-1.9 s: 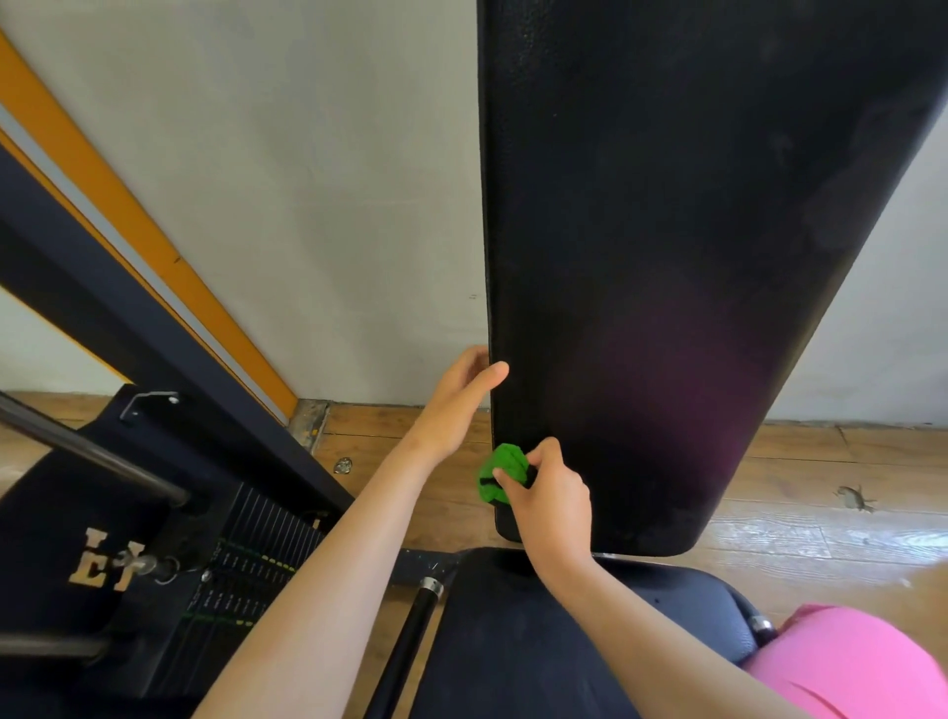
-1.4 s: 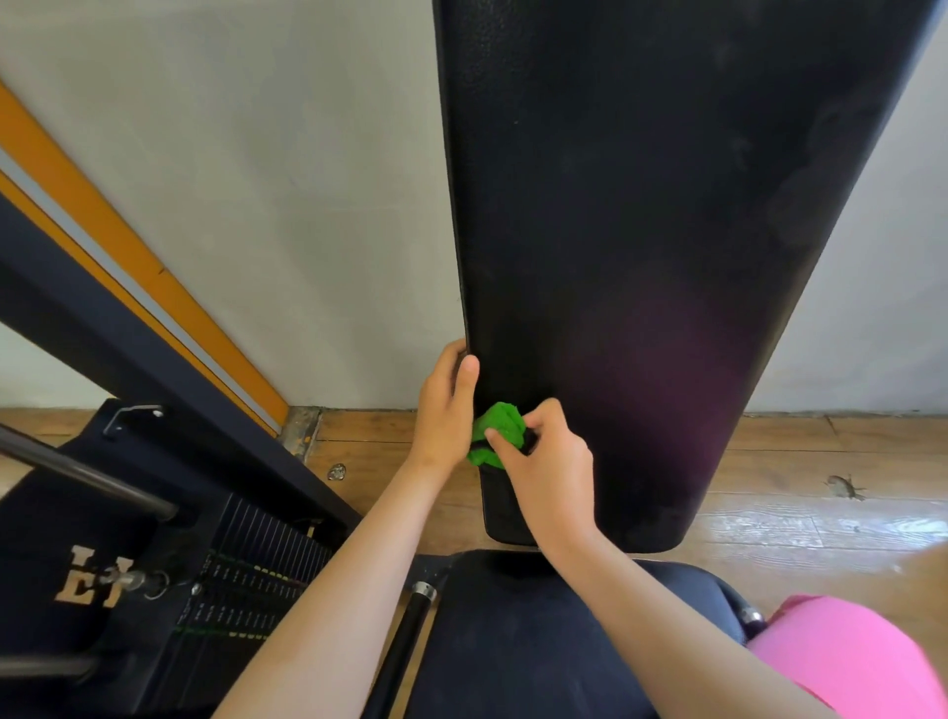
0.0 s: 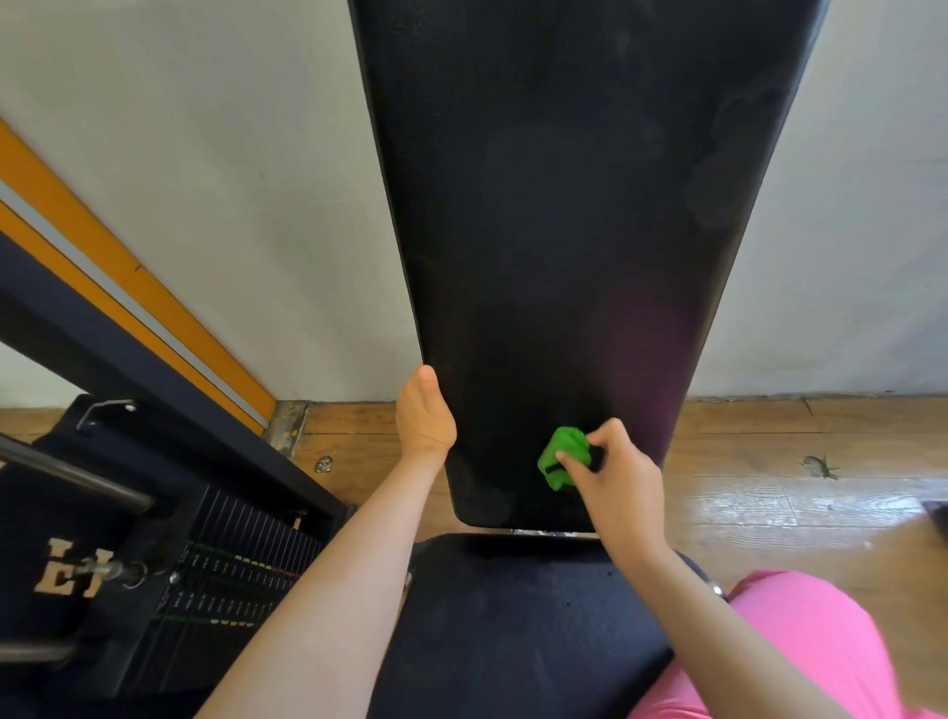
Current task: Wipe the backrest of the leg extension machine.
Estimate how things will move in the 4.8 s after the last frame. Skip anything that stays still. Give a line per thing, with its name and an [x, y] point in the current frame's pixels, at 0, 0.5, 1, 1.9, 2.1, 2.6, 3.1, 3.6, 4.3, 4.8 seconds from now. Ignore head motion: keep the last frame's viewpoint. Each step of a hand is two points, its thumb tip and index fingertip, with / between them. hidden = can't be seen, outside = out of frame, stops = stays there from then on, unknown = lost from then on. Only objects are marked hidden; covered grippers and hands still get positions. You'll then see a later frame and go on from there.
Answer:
green and black cleaning cloth: [566, 457] [606, 456] [677, 410] [663, 442] [673, 470] [682, 460] [671, 487] [680, 429] [629, 487] [604, 505]
left hand: [417, 365]/[442, 393] [418, 368]/[433, 363] [470, 367]/[444, 361] [465, 322]/[391, 319] [458, 319]/[385, 327] [453, 337]/[405, 329] [454, 337]/[415, 331] [443, 341]/[417, 340] [454, 341]/[421, 336] [453, 340]/[421, 336]
right hand: [563, 454]/[592, 453] [601, 457]/[635, 455] [671, 408]/[708, 407] [655, 446]/[691, 432] [665, 473]/[705, 464] [673, 459]/[698, 453] [662, 483]/[676, 474] [681, 420]/[701, 423] [635, 476]/[650, 486] [607, 495]/[625, 506]

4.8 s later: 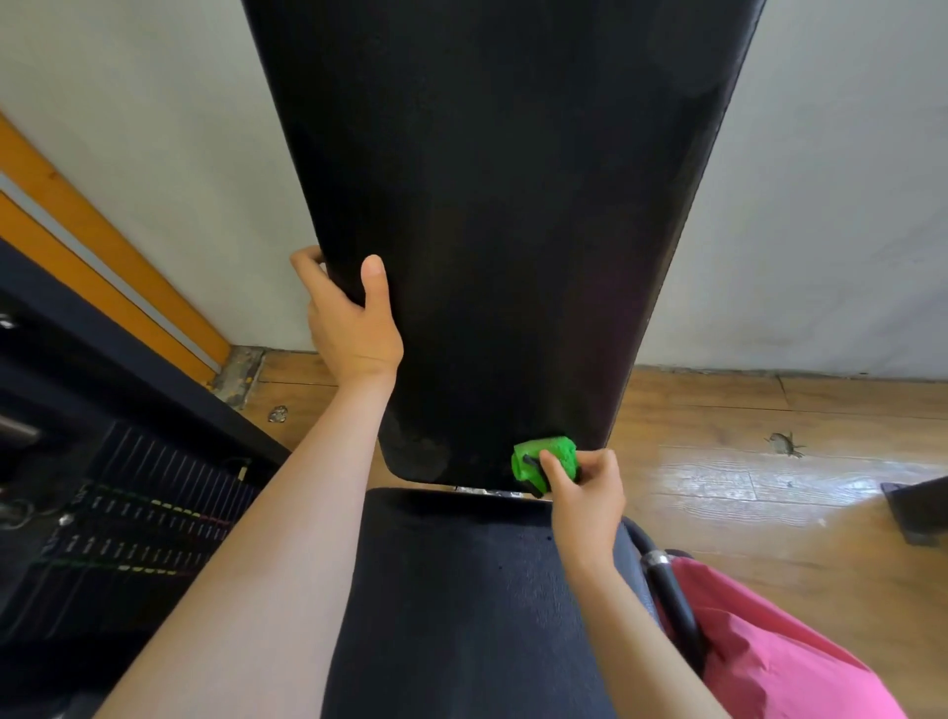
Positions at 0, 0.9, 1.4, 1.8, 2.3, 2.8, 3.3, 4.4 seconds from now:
green and black cleaning cloth: [544, 463] [532, 472] [544, 485] [497, 505] [428, 476] [433, 469] [396, 426] [383, 474]
left hand: [363, 250]/[335, 250] [364, 250]/[338, 249] [447, 375]/[377, 359] [502, 522]/[511, 503] [438, 483]/[422, 483] [439, 463]/[422, 478] [403, 419]/[392, 430] [390, 467]/[376, 474]
right hand: [548, 452]/[566, 465] [534, 460]/[551, 471] [554, 479]/[574, 486] [508, 521]/[523, 510] [532, 402]/[638, 342] [528, 391]/[623, 329] stops

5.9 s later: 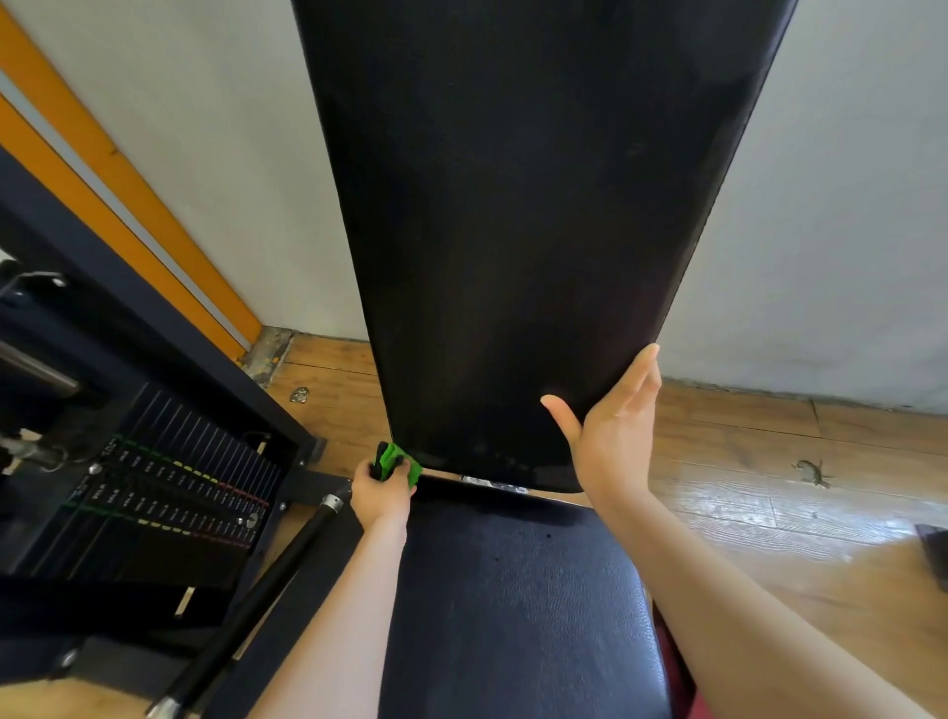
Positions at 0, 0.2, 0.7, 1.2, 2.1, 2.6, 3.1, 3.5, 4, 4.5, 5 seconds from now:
green and black cleaning cloth: [396, 464] [397, 465] [419, 476] [436, 467] [466, 483] [475, 487] [473, 455] [487, 482] [515, 497] [561, 502] [570, 537]
left hand: [407, 462]/[395, 459] [407, 464]/[393, 459] [428, 470]/[414, 471] [443, 464]/[428, 460] [477, 475]/[468, 474] [483, 483]/[476, 480] [481, 446]/[466, 444] [494, 474]/[487, 472] [527, 492]/[511, 494] [565, 501]/[541, 480] [485, 473]/[443, 429]
right hand: [549, 388]/[634, 328] [547, 390]/[632, 329] [548, 392]/[632, 333] [565, 401]/[648, 335] [570, 401]/[641, 338] [577, 401]/[642, 334] [578, 403]/[638, 337] [582, 404]/[619, 356] [584, 404]/[618, 359] [564, 511]/[547, 508] [570, 528]/[564, 528]

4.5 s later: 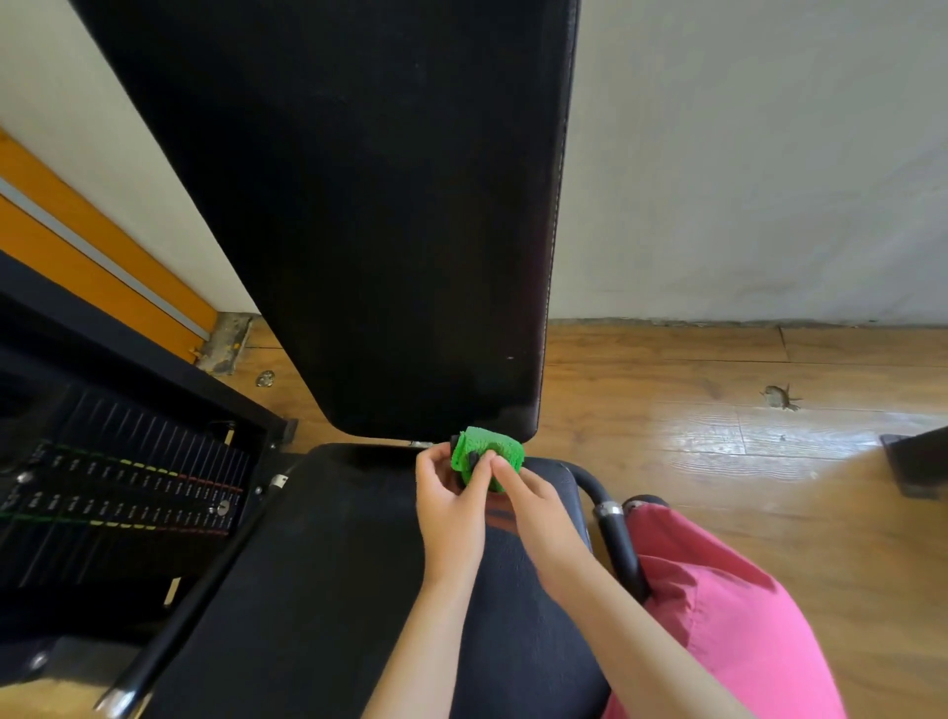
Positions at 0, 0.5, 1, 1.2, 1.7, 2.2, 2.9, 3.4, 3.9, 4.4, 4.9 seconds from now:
green and black cleaning cloth: [486, 455] [504, 489] [485, 458] [477, 460] [472, 428] [521, 410] [516, 442] [542, 420] [543, 452] [551, 403] [458, 456]
left hand: [488, 454]/[463, 436] [416, 435]/[363, 396] [415, 377]/[350, 348] [415, 383]/[351, 352] [419, 384]/[356, 349] [391, 393]/[348, 355] [288, 315]/[251, 297] [288, 315]/[253, 298] [288, 318]/[252, 302] [288, 316]/[252, 301] [300, 320]/[280, 303]
right hand: [488, 464]/[476, 463] [504, 479]/[498, 481] [485, 445]/[489, 447] [476, 454]/[475, 456] [478, 421]/[473, 425] [531, 396]/[526, 408] [520, 428]/[519, 440] [545, 405]/[542, 420] [540, 436]/[549, 439] [545, 393]/[551, 396] [453, 441]/[465, 452]

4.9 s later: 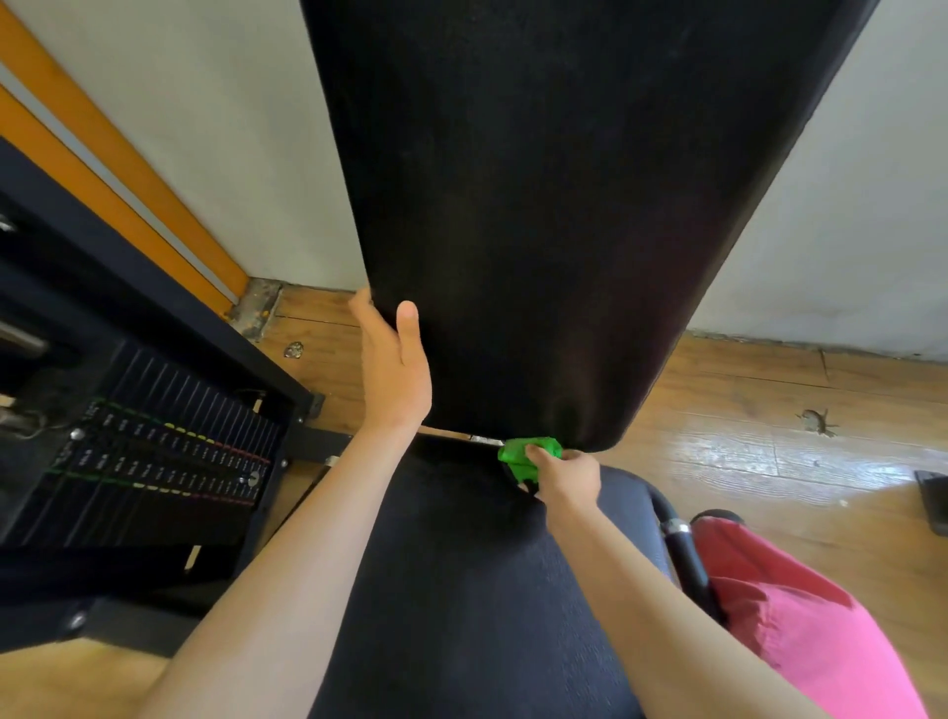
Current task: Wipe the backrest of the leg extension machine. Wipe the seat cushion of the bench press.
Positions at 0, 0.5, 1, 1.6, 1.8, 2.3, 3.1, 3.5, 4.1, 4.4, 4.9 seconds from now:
green and black cleaning cloth: [529, 458] [486, 445] [620, 440] [806, 479] outside hidden hidden hidden hidden hidden hidden
left hand: [403, 304]/[378, 283] [407, 305]/[388, 300] [434, 331]/[385, 301] [679, 434]/[673, 340] [885, 478]/[924, 373] outside unknown
right hand: [526, 442]/[536, 454] [489, 431]/[499, 439] [621, 426]/[631, 433] [799, 461]/[809, 469] outside unknown

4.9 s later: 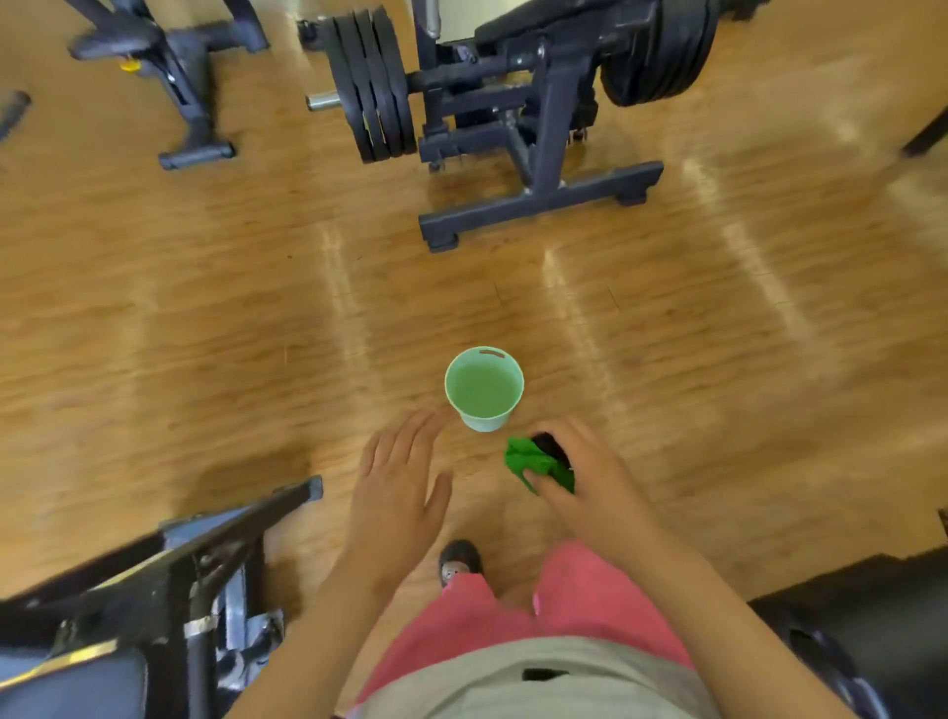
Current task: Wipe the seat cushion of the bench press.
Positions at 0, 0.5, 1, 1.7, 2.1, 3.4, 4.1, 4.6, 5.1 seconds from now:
green and black cleaning cloth: [539, 461] [595, 371] [726, 233] [698, 102] [720, 46] outside outside outside outside
left hand: [444, 471]/[440, 427] [492, 398]/[500, 370] [644, 244]/[644, 223] [635, 114]/[632, 103] [656, 63]/[649, 57] outside stops
right hand: [526, 475]/[518, 443] [582, 384]/[581, 359] [713, 245]/[713, 226] [687, 113]/[689, 97] [708, 56]/[710, 42] outside outside outside outside

